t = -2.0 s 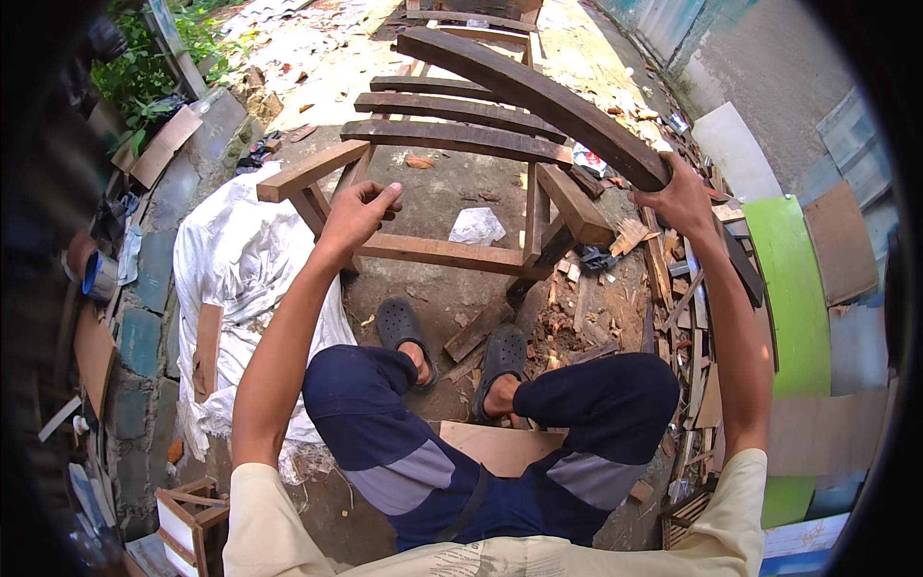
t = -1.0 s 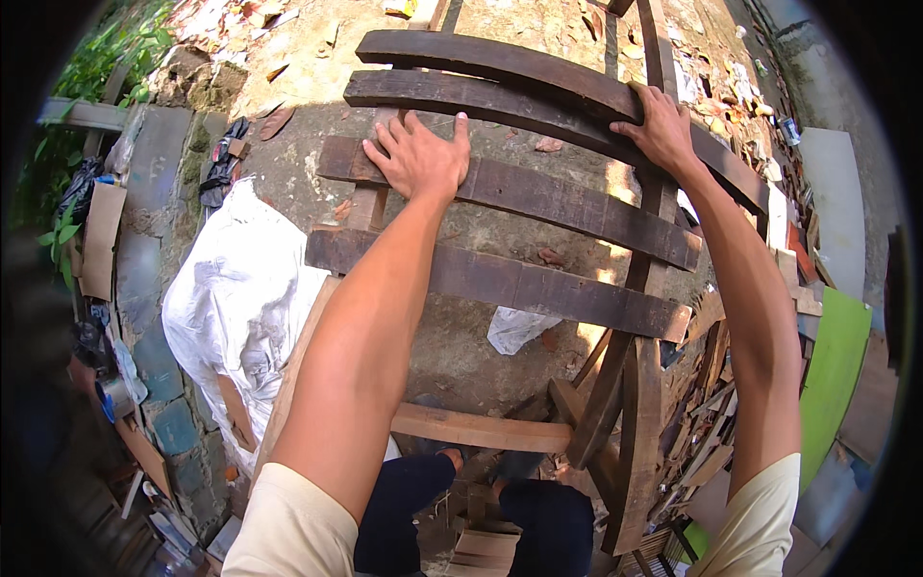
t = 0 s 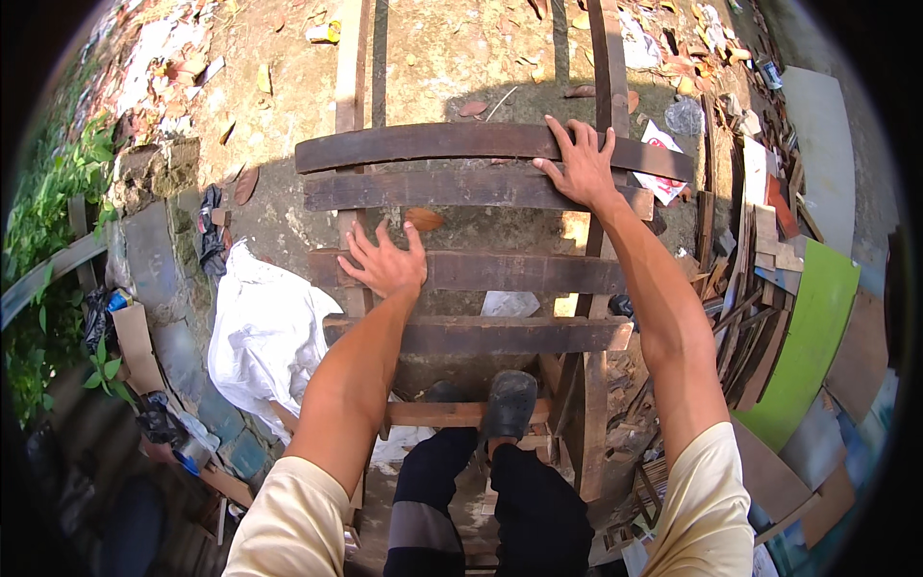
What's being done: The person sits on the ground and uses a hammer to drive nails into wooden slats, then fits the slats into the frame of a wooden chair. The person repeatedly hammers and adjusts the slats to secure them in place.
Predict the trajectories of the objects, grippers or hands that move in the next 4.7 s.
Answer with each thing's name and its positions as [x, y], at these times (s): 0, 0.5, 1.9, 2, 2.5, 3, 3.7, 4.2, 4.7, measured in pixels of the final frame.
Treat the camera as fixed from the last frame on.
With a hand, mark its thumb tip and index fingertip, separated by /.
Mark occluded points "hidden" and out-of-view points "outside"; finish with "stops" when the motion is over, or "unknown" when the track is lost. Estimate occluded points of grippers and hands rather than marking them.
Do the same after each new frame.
left hand: [406, 226]/[379, 223] [408, 229]/[376, 223] [304, 149]/[297, 161] [304, 145]/[300, 156] [302, 144]/[295, 155] [300, 145]/[294, 158] [296, 148]/[291, 157] [295, 149]/[293, 159] [307, 138]/[301, 165]
right hand: [542, 162]/[552, 119] [531, 161]/[553, 123] [533, 150]/[559, 117] [535, 148]/[562, 115] [545, 151]/[585, 122] [663, 159]/[650, 176] [668, 161]/[662, 178] [669, 162]/[649, 172] [669, 156]/[659, 177]

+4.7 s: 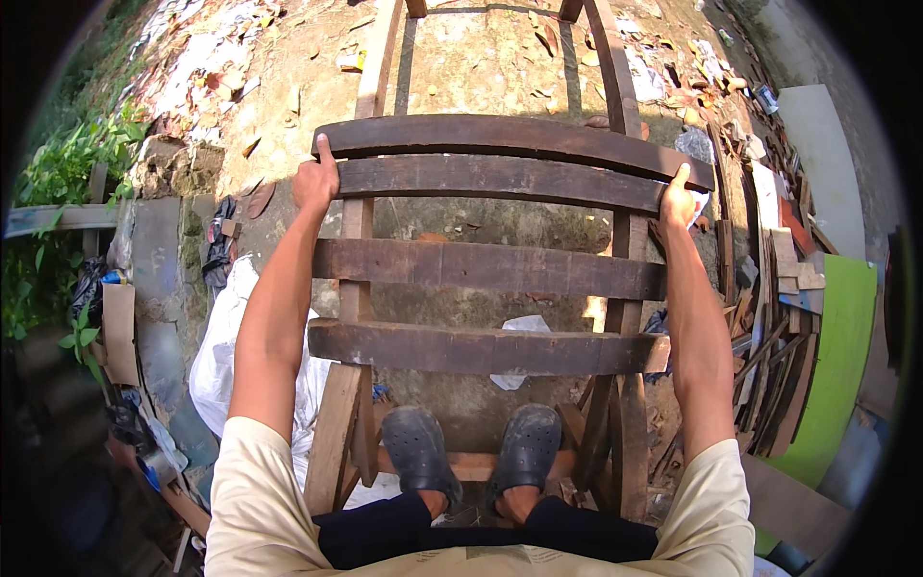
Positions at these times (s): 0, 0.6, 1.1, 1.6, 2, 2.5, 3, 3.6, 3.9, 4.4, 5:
left hand: [328, 133]/[319, 169] [327, 138]/[317, 171] [323, 135]/[312, 170] [323, 134]/[311, 154] [313, 140]/[323, 156] [315, 142]/[329, 151] [315, 144]/[328, 152] [307, 149]/[303, 163] [309, 147]/[305, 159] [311, 149]/[308, 158] [310, 153]/[301, 167]

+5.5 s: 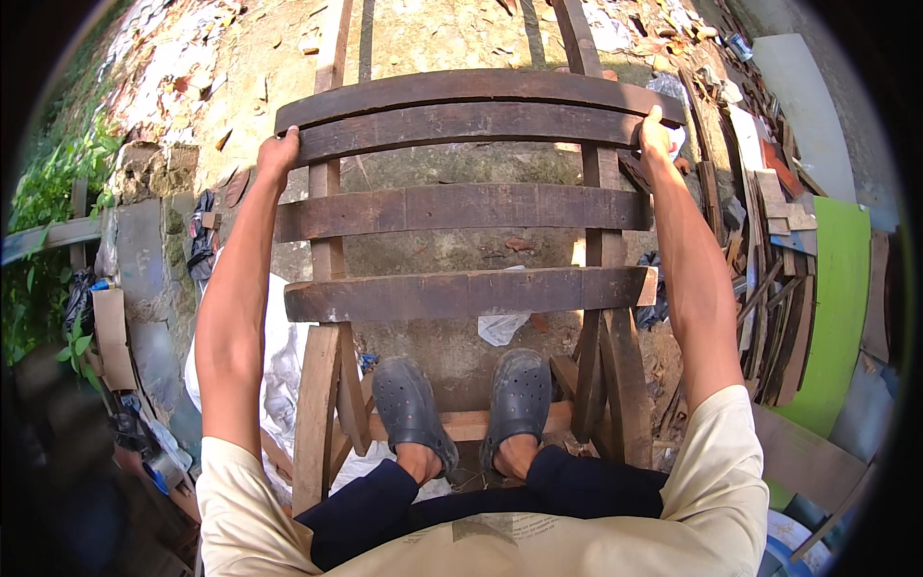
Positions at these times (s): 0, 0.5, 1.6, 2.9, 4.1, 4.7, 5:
left hand: [296, 124]/[270, 134] [540, 168]/[520, 114] [567, 203]/[530, 170] [631, 235]/[621, 189] [589, 108]/[553, 71] [575, 107]/[537, 68] [577, 108]/[540, 68]
right hand: [648, 104]/[643, 131] [587, 163]/[605, 168] [608, 200]/[610, 216] [635, 284]/[634, 283] [603, 154]/[597, 148] [579, 117]/[580, 118] [577, 114]/[578, 117]

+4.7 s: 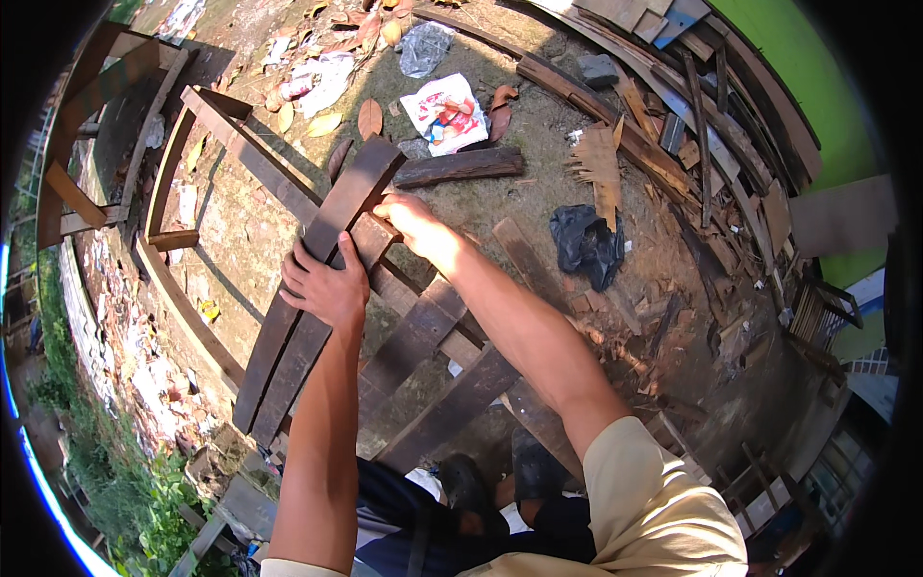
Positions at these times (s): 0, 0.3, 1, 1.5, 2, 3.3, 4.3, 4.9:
long curved dark wooden slat: [306, 267] [307, 265] [303, 277] [308, 276] [305, 275] [326, 299] [345, 314] [345, 318]
left hand: [345, 234]/[295, 243] [348, 233]/[295, 241] [354, 232]/[298, 241] [356, 232]/[299, 239] [356, 233]/[299, 240] [345, 234]/[320, 241] [366, 257]/[339, 259] [365, 257]/[338, 258]
right hand: [373, 209]/[373, 211] [370, 205]/[372, 209] [381, 209]/[370, 202] [387, 211]/[379, 205] [386, 214]/[381, 210] [324, 165]/[327, 165] [388, 216]/[392, 221] [391, 219]/[398, 222]

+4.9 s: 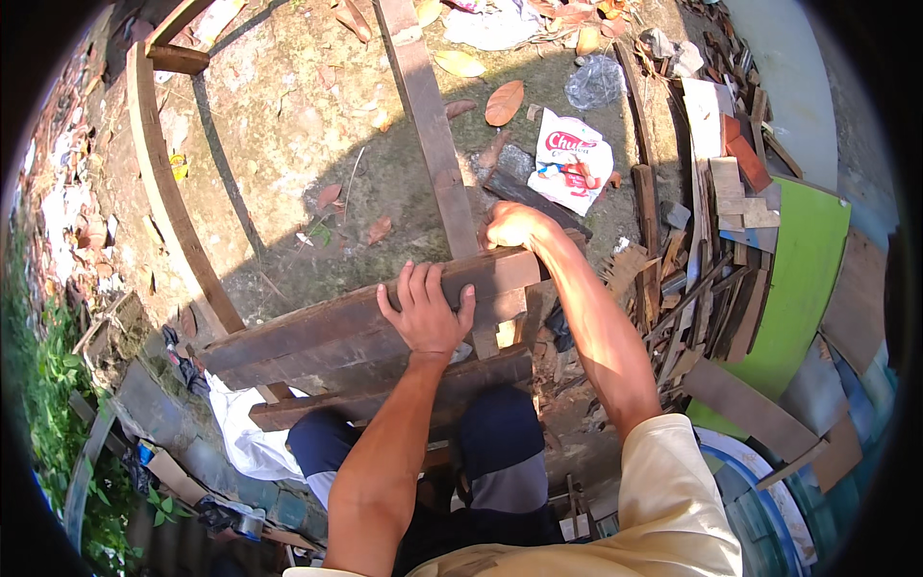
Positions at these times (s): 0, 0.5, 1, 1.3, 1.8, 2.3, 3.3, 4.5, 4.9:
long curved dark wooden slat: [392, 306] [380, 300] [381, 302] [384, 298] [383, 301] [377, 296] [389, 296] [385, 299] [354, 302]
small metal nail: hidden hidden hidden hidden hidden [459, 205] hidden hidden [404, 212]
left hand: [467, 287]/[438, 267] [467, 279]/[437, 260] [465, 278]/[436, 259] [463, 275]/[434, 257] [467, 276]/[436, 258] [474, 277]/[433, 244] [465, 319]/[453, 286] [466, 319]/[455, 286] [471, 316]/[456, 279]
right hand: [490, 247]/[488, 247] [476, 198]/[485, 207] [495, 222]/[498, 220] [492, 231]/[499, 233] [476, 223]/[486, 227] [458, 195]/[464, 197] [459, 252]/[455, 245] [456, 243]/[455, 245] [413, 202]/[412, 197]

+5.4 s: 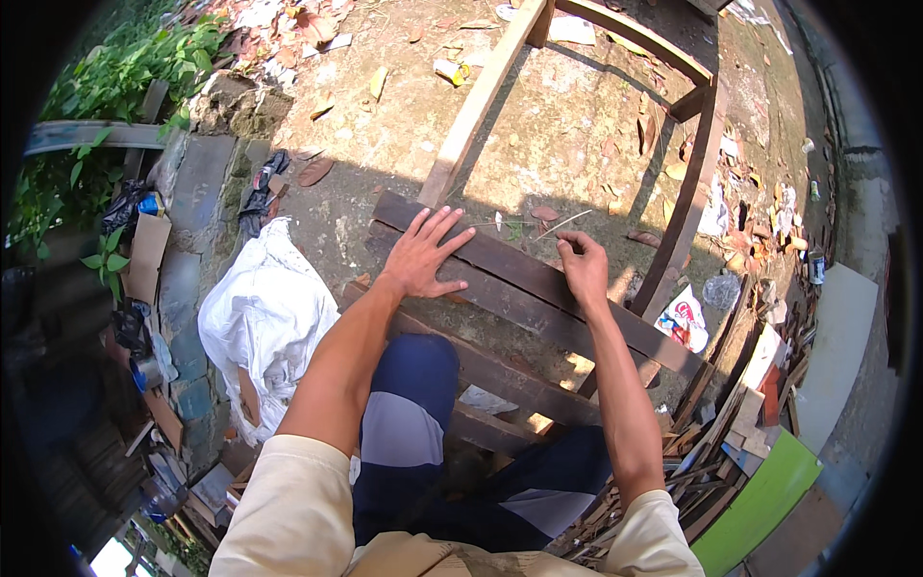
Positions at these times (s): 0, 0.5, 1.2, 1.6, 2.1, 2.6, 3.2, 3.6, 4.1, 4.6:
long curved dark wooden slat: [541, 280] [522, 278] [514, 274] [515, 272] [516, 270] [506, 268] stops
small metal nail: hidden hidden hidden [461, 195] hidden hidden hidden hidden [428, 210] hidden
left hand: [469, 282]/[475, 226] [465, 301]/[474, 245] stops
right hand: [562, 243]/[561, 236] [463, 226]/[459, 225] [452, 236]/[447, 238] [464, 197]/[460, 201] [455, 220]/[453, 224] [417, 185]/[416, 185] [432, 218]/[429, 222] [427, 223]/[419, 229] [427, 204]/[426, 212] [427, 222]/[419, 229]

